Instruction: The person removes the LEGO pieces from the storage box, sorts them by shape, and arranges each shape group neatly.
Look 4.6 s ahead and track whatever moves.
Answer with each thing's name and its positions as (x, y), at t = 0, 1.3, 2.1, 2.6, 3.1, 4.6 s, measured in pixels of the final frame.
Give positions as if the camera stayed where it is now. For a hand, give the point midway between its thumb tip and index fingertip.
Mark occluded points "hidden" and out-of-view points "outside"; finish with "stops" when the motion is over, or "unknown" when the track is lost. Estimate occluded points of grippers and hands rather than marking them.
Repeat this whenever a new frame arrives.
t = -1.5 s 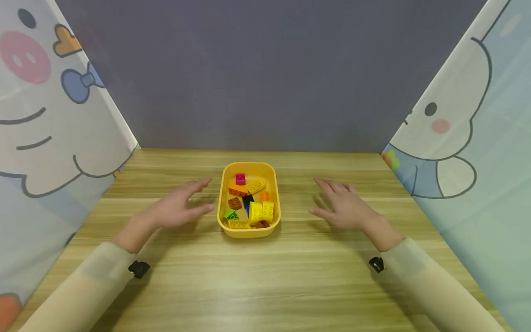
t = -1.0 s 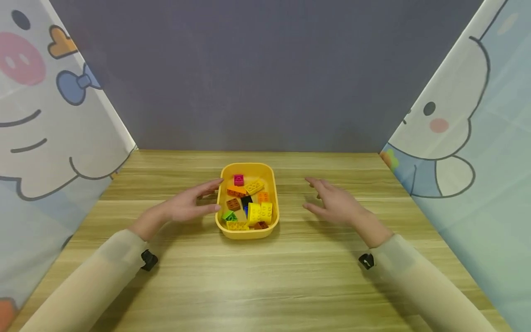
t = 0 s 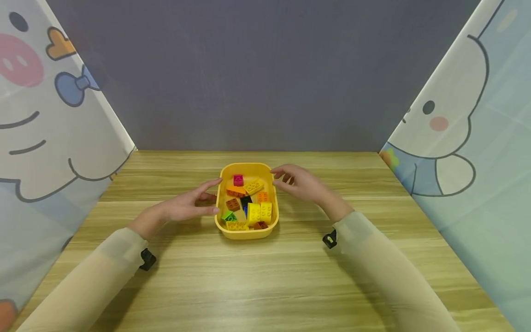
orange rectangular LEGO brick: (236, 191) (234, 191) (236, 186) (241, 183) (242, 180) (295, 173)
right hand: (271, 179) (231, 195) (233, 187) (234, 187) (235, 183) (295, 176)

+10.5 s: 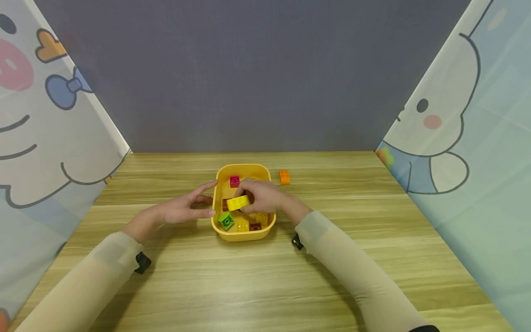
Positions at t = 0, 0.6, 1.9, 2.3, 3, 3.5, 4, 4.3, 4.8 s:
yellow rectangular LEGO brick: (238, 203) (237, 195) (281, 167) (299, 164) (302, 172) (301, 176) stops
right hand: (236, 207) (237, 199) (277, 168) (300, 164) (303, 171) stops

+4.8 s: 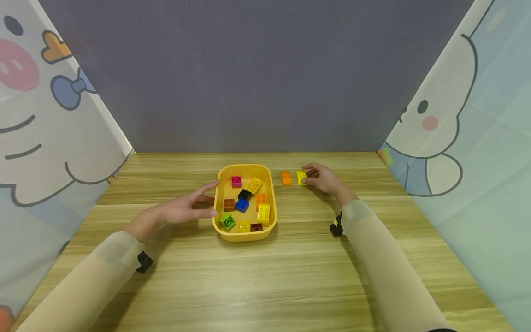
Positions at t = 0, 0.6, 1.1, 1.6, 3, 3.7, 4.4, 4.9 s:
yellow rectangular LEGO brick: (254, 186) (254, 186) (254, 186) (254, 186) (249, 187) (263, 177) (287, 181) (301, 175)
right hand: (303, 174) (297, 172) (264, 179) (247, 182) (244, 187) (261, 176) (286, 179) (302, 173)

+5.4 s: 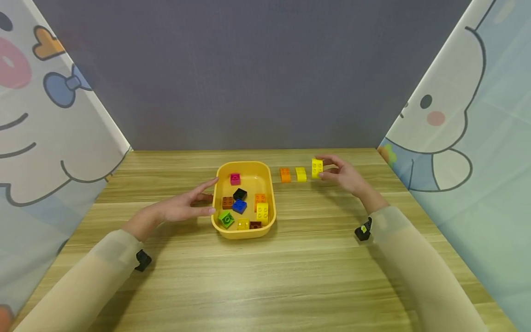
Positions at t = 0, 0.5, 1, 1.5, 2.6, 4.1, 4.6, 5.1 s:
right hand: (319, 165) (321, 171) (320, 172) (319, 172) (317, 171) (272, 179) (246, 197) (254, 213)

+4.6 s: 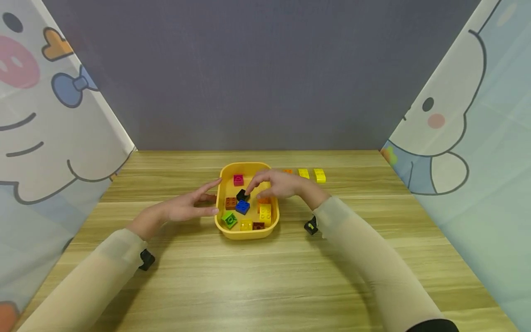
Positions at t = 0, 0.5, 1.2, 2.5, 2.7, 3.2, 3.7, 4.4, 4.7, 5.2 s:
yellow rectangular LEGO brick: (265, 213) (265, 213) (253, 207) (273, 179) (284, 177) (313, 169) (335, 170) (337, 175) stops
right hand: (249, 198) (256, 214) (250, 208) (270, 181) (281, 179) (315, 169) (336, 168) (340, 174) stops

